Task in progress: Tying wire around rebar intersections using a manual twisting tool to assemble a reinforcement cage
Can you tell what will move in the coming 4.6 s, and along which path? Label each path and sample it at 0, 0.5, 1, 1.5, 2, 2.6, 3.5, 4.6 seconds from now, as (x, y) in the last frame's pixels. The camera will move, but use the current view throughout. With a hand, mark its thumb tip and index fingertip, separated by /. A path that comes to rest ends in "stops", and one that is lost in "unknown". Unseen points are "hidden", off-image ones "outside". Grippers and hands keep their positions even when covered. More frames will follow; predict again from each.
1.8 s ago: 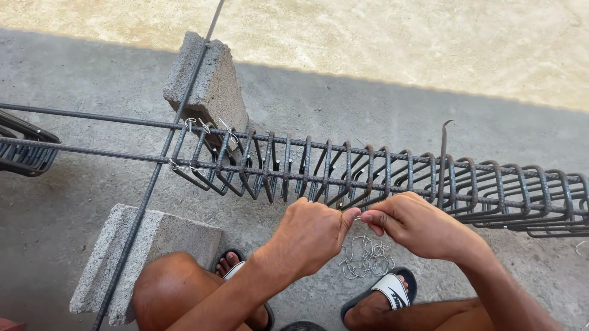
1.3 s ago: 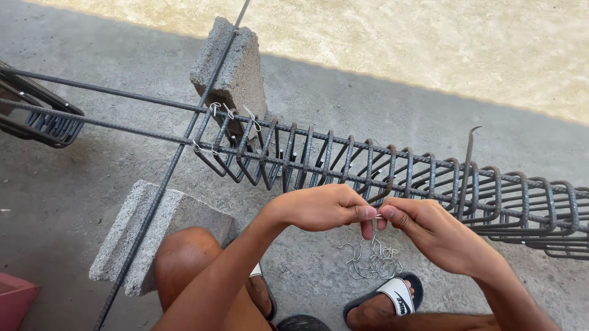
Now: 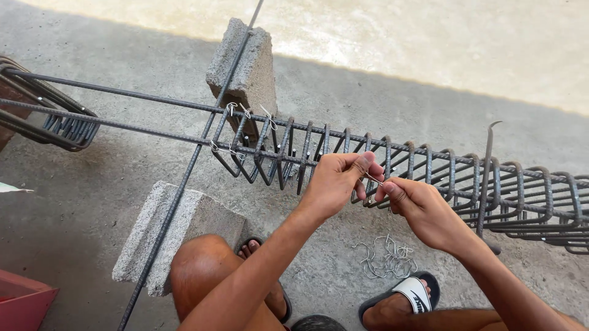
folded silver tie wire: (373, 179) (377, 175) (374, 180) (374, 176) (385, 160) (383, 167) (395, 164) (385, 165)
left hand: (373, 154)/(379, 172) (384, 151)/(389, 172) (366, 152)/(374, 173) (363, 145)/(372, 167) (375, 136)/(388, 155) (370, 137)/(379, 164) (378, 134)/(384, 153) (376, 139)/(384, 159)
right hand: (388, 182)/(382, 205) (383, 180)/(378, 190) (389, 185)/(386, 191) (380, 182)/(392, 191) (391, 163)/(402, 181) (397, 186)/(392, 179) (415, 185)/(405, 182) (415, 187)/(402, 170)

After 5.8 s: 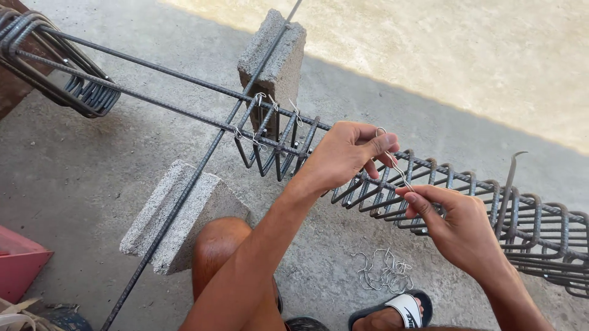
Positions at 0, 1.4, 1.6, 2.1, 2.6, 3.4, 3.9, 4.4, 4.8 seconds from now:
folded silver tie wire: (394, 163) (402, 184) (401, 182) (403, 183) (411, 181) (419, 184) (419, 182) (422, 172) (411, 170)
left hand: (393, 141)/(393, 154) (406, 144)/(404, 168) (405, 143)/(403, 166) (403, 140)/(403, 164) (420, 153)/(419, 176) (431, 178)/(428, 173) (429, 173)/(438, 166) (430, 145)/(447, 156) (411, 148)/(427, 167)
right hand: (411, 199)/(399, 193) (404, 223)/(403, 216) (401, 223)/(404, 214) (410, 222)/(404, 204) (417, 201)/(408, 197) (433, 205)/(409, 209) (422, 206)/(405, 208) (430, 181)/(404, 190) (418, 181)/(399, 200)

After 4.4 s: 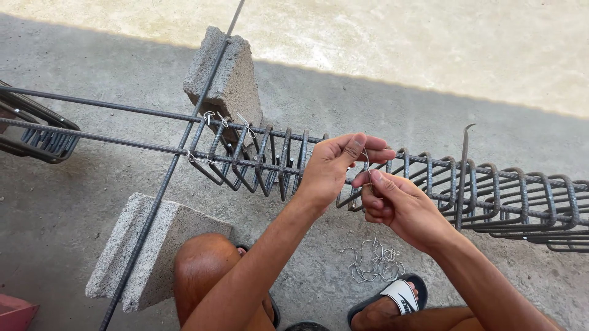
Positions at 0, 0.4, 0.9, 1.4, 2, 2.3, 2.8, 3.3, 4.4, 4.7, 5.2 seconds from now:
folded silver tie wire: (367, 162) (357, 162) (354, 159) (357, 151) (332, 140) (274, 189) (260, 174) (261, 174) (256, 172) (257, 175) (260, 177)
left hand: (365, 136)/(385, 143) (351, 141)/(369, 157) (351, 143)/(363, 161) (344, 141)/(358, 150) (315, 100)/(318, 124) (249, 126)/(229, 138) (237, 133)/(239, 134) (240, 137)/(243, 138) (247, 161)/(249, 159) stops
right hand: (378, 169)/(357, 182) (366, 172)/(352, 193) (359, 173)/(351, 167) (371, 166)/(362, 165) (353, 167)/(337, 171) (292, 217)/(279, 221) (269, 184)/(260, 186) (266, 181)/(258, 178) (258, 180)/(256, 176) (246, 194)/(251, 179) (258, 184)/(257, 177)

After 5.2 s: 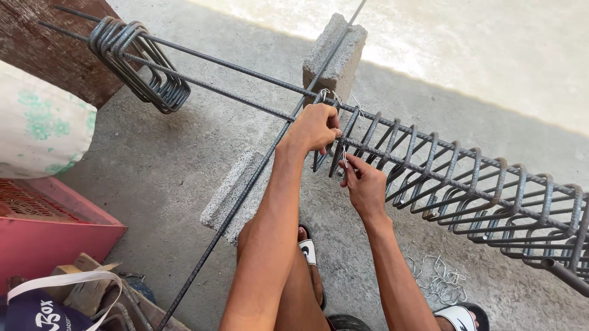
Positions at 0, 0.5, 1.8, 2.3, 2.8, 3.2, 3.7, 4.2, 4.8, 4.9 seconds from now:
folded silver tie wire: (345, 157) (344, 147) (340, 141) hidden hidden hidden (336, 139) stops
right hand: (342, 163)/(342, 156) (346, 156)/(342, 151) (328, 147)/(338, 145) (337, 141)/(332, 143) (333, 139)/(331, 145) (332, 137)/(332, 145) (332, 142)/(332, 143) (336, 141)/(331, 142) (326, 143)/(345, 146) (324, 141)/(346, 139)

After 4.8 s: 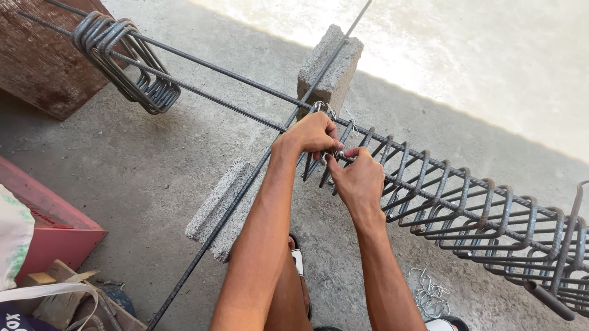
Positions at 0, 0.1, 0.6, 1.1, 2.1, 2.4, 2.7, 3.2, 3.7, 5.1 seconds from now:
T-handled metal twisting hook: (566, 248) (566, 248) (566, 248) (566, 248) (566, 248) (566, 248) (566, 248) outside (389, 229) (367, 241)
left hand: (335, 150)/(333, 153) (336, 149)/(334, 152) (334, 150)/(332, 153) (332, 148)/(333, 145) (336, 161)/(334, 144) (334, 157)/(334, 144) (333, 161)/(331, 151) (336, 155)/(333, 152) (337, 152)/(332, 152) (339, 143)/(330, 147)
right hand: (326, 160)/(345, 163) (325, 157)/(346, 155) (330, 157)/(330, 164) (335, 160)/(336, 149) (516, 213)/(515, 209) (576, 243)/outside (545, 265)/(585, 259) (578, 288)/outside (400, 253)/(401, 246) (359, 306)/(379, 235)

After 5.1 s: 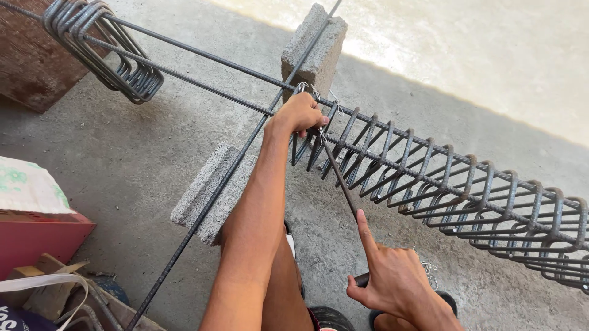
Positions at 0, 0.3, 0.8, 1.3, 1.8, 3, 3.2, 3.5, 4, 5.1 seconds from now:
T-handled metal twisting hook: (349, 200) (346, 204) (331, 203) (329, 204) (334, 202) (317, 119) (308, 111) (309, 113) (312, 169) (332, 180)
left hand: (326, 122)/(317, 127) (328, 123)/(318, 126) (323, 123)/(315, 127) (324, 118)/(321, 121) (324, 126)/(314, 128) (316, 144)/(322, 127) (316, 141)/(322, 128) (316, 134)/(321, 127) (313, 133)/(319, 129) (314, 122)/(317, 127)
right hand: (350, 277)/(368, 210) (346, 280)/(355, 211) (341, 277)/(343, 214) (348, 274)/(345, 213) (354, 275)/(347, 211) (349, 163)/(348, 137) (348, 159)/(347, 133) (351, 178)/(357, 142) (364, 271)/(364, 206) (374, 265)/(359, 207)

